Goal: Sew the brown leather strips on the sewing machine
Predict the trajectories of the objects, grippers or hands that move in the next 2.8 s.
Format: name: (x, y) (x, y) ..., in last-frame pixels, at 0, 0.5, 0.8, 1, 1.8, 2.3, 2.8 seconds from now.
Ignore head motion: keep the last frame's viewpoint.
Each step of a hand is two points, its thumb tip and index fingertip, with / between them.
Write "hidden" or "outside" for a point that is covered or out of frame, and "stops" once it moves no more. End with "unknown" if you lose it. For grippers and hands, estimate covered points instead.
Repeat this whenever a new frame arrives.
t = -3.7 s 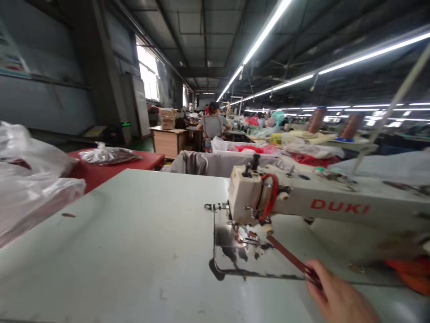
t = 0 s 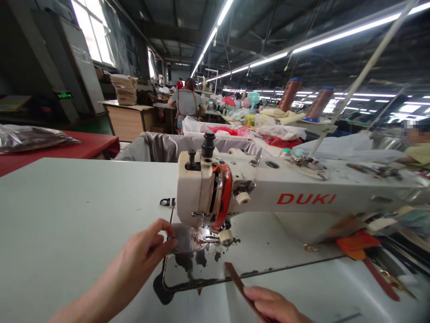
brown leather strip: hidden hidden hidden (199, 273) (196, 268) (195, 265) (195, 264)
left hand: (174, 239)/(170, 242) (190, 244)/(190, 256) (176, 249)/(170, 261) (180, 263)/(174, 286) (182, 265)/(199, 246) stops

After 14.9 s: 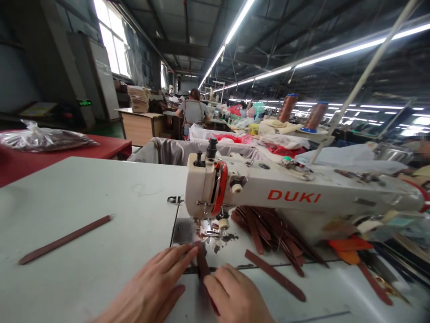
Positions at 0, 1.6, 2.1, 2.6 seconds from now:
brown leather strip: (204, 272) (197, 232) (192, 230) (186, 228)
left hand: (175, 282)/(196, 253) (176, 269)/(203, 242) unknown

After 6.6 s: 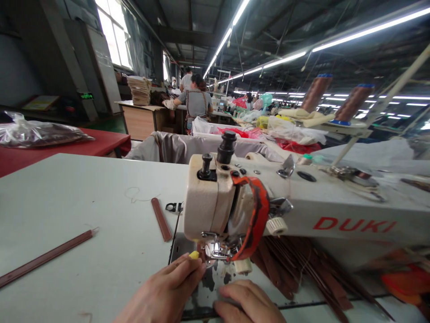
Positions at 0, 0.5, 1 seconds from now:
brown leather strip: (202, 253) (201, 250) (195, 281)
small yellow-handled tool: (194, 256) (186, 287) (178, 320)
left hand: (191, 291)/(213, 269) (196, 229)/(194, 224) (189, 279)/(192, 262)

